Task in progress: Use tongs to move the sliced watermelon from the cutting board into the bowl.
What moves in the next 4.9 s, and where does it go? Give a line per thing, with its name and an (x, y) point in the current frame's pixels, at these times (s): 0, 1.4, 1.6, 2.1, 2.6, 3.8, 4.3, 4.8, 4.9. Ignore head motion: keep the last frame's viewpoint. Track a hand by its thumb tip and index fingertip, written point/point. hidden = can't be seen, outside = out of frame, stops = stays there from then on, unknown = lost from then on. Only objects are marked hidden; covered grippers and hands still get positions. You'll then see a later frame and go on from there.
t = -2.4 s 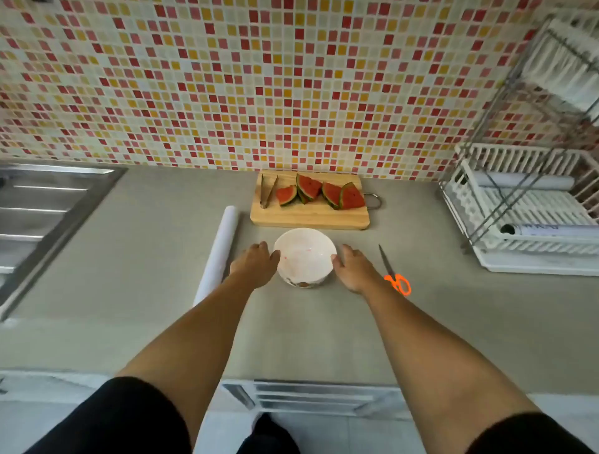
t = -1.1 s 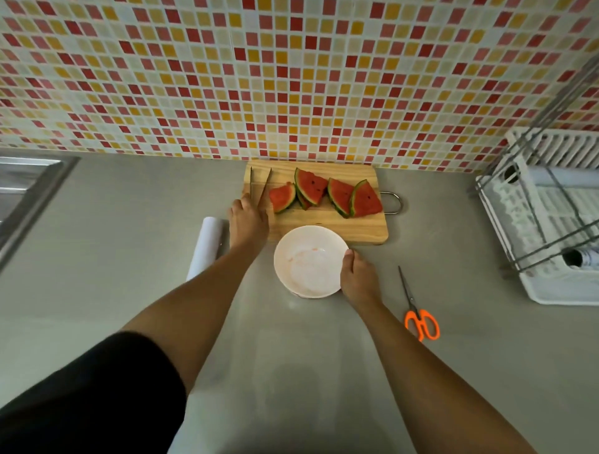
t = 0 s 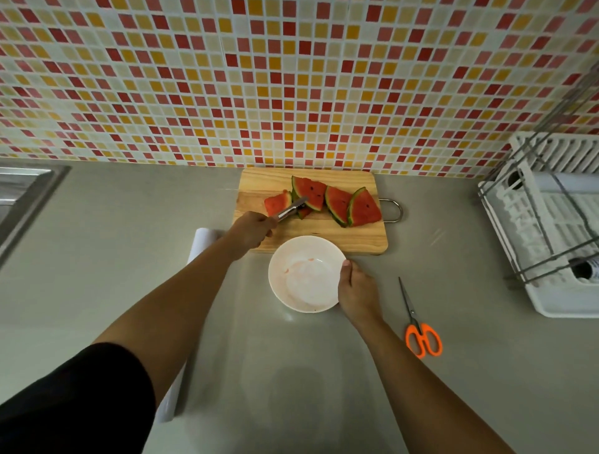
metal tongs: (288, 212) (274, 280) (276, 282) (290, 253) (346, 222) (311, 215) (271, 299) (290, 255) (298, 235)
watermelon slice: (310, 192) (308, 274) (304, 279) (294, 281) stops
watermelon slice: (363, 208) (363, 208) (363, 208) (363, 208) (363, 208) (345, 200) (302, 275) (317, 276) (317, 276)
left hand: (276, 216)/(275, 227) (249, 273)/(253, 280) (261, 266)/(248, 279) (277, 237)/(265, 248) (327, 221)/(321, 230) (285, 221)/(285, 228) (251, 299)/(254, 312) (269, 251)/(264, 270) (283, 231)/(279, 245)

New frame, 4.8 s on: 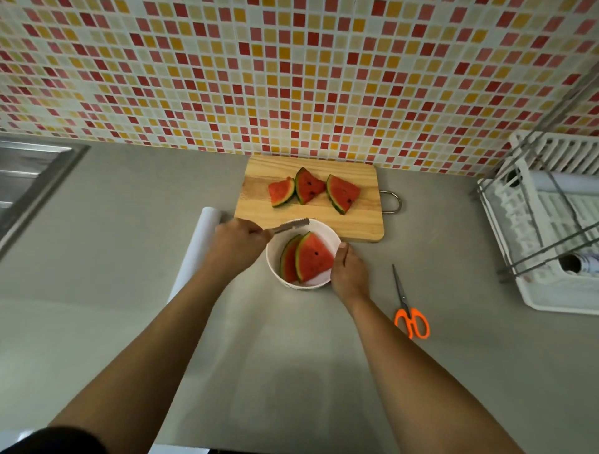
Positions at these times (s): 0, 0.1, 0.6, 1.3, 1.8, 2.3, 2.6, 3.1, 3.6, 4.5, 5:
metal tongs: (286, 227) (295, 211) (317, 197) (301, 186) (281, 247) (274, 215) (288, 197) (288, 198) (302, 186) (291, 186) (294, 182)
watermelon slice: (342, 194) (342, 194) (342, 194) (336, 184) (316, 256) stops
left hand: (268, 227)/(262, 245) (283, 211)/(278, 223) (306, 199)/(302, 202) (276, 190)/(273, 196) (264, 238)/(258, 248) (256, 203)/(251, 216) (279, 200)/(275, 209) (274, 198)/(272, 209) (293, 187)/(288, 198) (286, 187)/(279, 184) (294, 190)/(292, 195)

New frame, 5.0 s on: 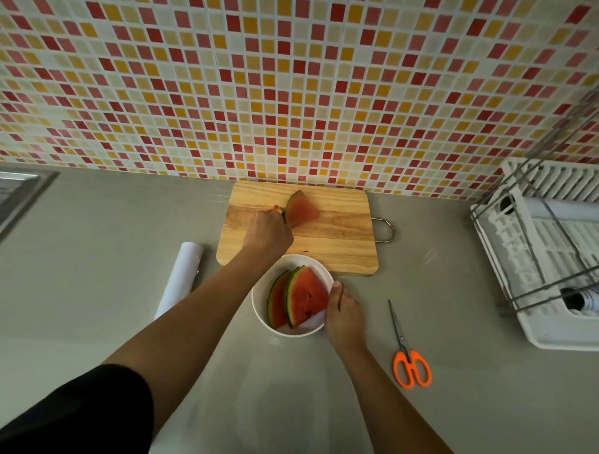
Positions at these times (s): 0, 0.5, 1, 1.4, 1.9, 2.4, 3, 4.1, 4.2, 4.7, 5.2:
metal tongs: (282, 213) (290, 221) (287, 217) (281, 221) (271, 222) (262, 302) (240, 244) (245, 232) (243, 229) (240, 300) (244, 317)
watermelon slice: (300, 209) (309, 213) (309, 213) (311, 215) (306, 216) (307, 293) stops
small watermelon slice: (278, 209) (278, 209) (278, 209) (278, 209) (278, 209) (278, 209) (278, 209) (264, 213) (262, 212) (282, 272) (278, 283)
left hand: (282, 223)/(280, 228) (282, 220)/(275, 226) (275, 211)/(267, 224) (266, 223)/(262, 219) (253, 229)/(251, 234) (235, 306)/(240, 317) (233, 248)/(225, 252) (231, 244)/(228, 245) (224, 242)/(228, 252) (215, 319)/(229, 325) (221, 309)/(207, 346)
right hand: (337, 283)/(324, 298) (337, 283)/(324, 296) (337, 283)/(324, 292) (337, 283)/(324, 292) (339, 283)/(326, 292) (338, 279)/(326, 283) stops

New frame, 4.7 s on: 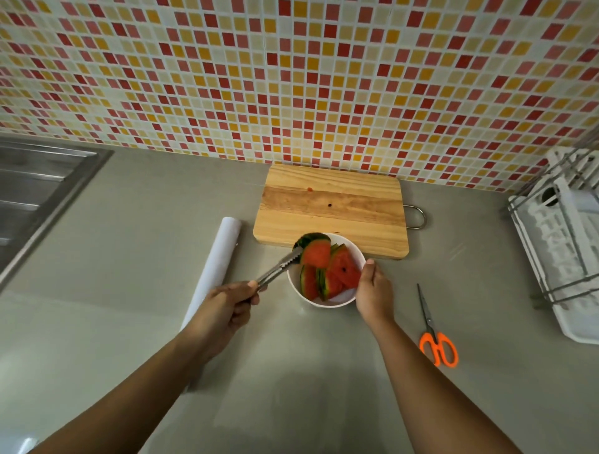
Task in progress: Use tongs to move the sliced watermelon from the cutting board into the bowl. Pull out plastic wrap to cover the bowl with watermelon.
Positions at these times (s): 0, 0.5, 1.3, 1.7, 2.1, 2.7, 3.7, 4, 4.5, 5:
metal tongs: (277, 270) (283, 283) (284, 264) (282, 197) (287, 189) (285, 199) stops
white bowl: (327, 271) (327, 270) (326, 271) (327, 269) (327, 268) (326, 278) (319, 311) (317, 330) stops
plastic wrap roll: (208, 286) (208, 286) (208, 286) (208, 286) (208, 286) (208, 286) (187, 323) (197, 325) (316, 402) (302, 353)
small watermelon slice: (314, 250) (311, 260) (304, 290) stops
left hand: (255, 284)/(267, 291) (263, 274)/(250, 304) (268, 267)/(266, 273) (279, 203)/(271, 208) (285, 201)/(275, 207) (300, 244)/(298, 268) (217, 269)/(205, 290) (243, 244)/(254, 253) (332, 239)/(338, 219) (323, 209)/(333, 210)
right hand: (372, 261)/(358, 267) (372, 260)/(358, 266) (372, 259)/(359, 264) (371, 261)/(356, 269) (370, 262)/(357, 272) (370, 266)/(357, 272) (369, 293)/(358, 299) (361, 248)/(354, 245) (377, 160)/(375, 156) (373, 132)/(367, 132)

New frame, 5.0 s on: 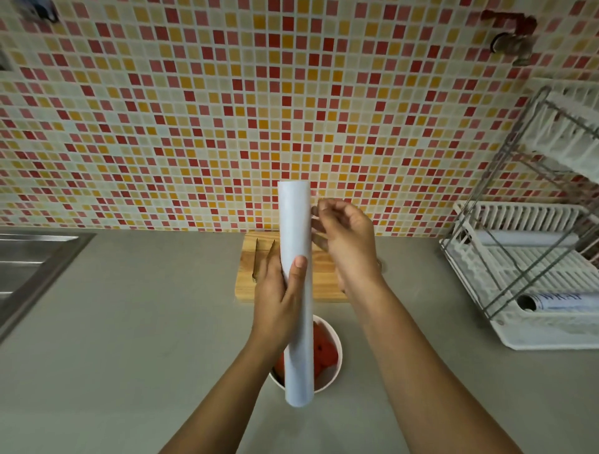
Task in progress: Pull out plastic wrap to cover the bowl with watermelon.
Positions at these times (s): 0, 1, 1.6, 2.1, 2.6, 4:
plastic wrap roll: (297, 292) (282, 252) (278, 228) (279, 224) (275, 212) (273, 209)
left hand: (296, 255)/(303, 256) (275, 222)/(285, 226) (269, 200)/(280, 208) (270, 200)/(281, 204) (265, 189)/(277, 197) (264, 185)/(277, 201)
right hand: (322, 202)/(319, 202) (300, 236)/(301, 240) (294, 256)/(296, 258) (295, 241)/(294, 241) (288, 249)/(303, 227) (296, 310)/(297, 294)

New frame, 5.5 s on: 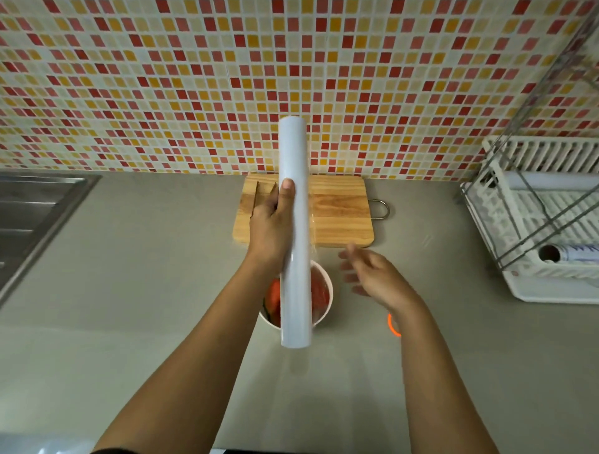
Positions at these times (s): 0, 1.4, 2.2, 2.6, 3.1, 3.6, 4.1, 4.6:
plastic wrap roll: (295, 231) (287, 291) (287, 295) (290, 288) (296, 289) (309, 272) (302, 270) (305, 280)
left hand: (288, 179)/(304, 202) (299, 247)/(287, 257) (286, 242)/(284, 252) (289, 251)/(291, 264) (303, 248)/(288, 253) (322, 239)/(300, 238) (319, 254)/(298, 232) (319, 266)/(297, 239)
right hand: (341, 243)/(334, 259) (324, 200)/(320, 206) (335, 253)/(328, 266) (341, 254)/(337, 270) (356, 256)/(336, 286) (338, 294)/(332, 300) (343, 302)/(333, 314) (335, 271)/(323, 283)

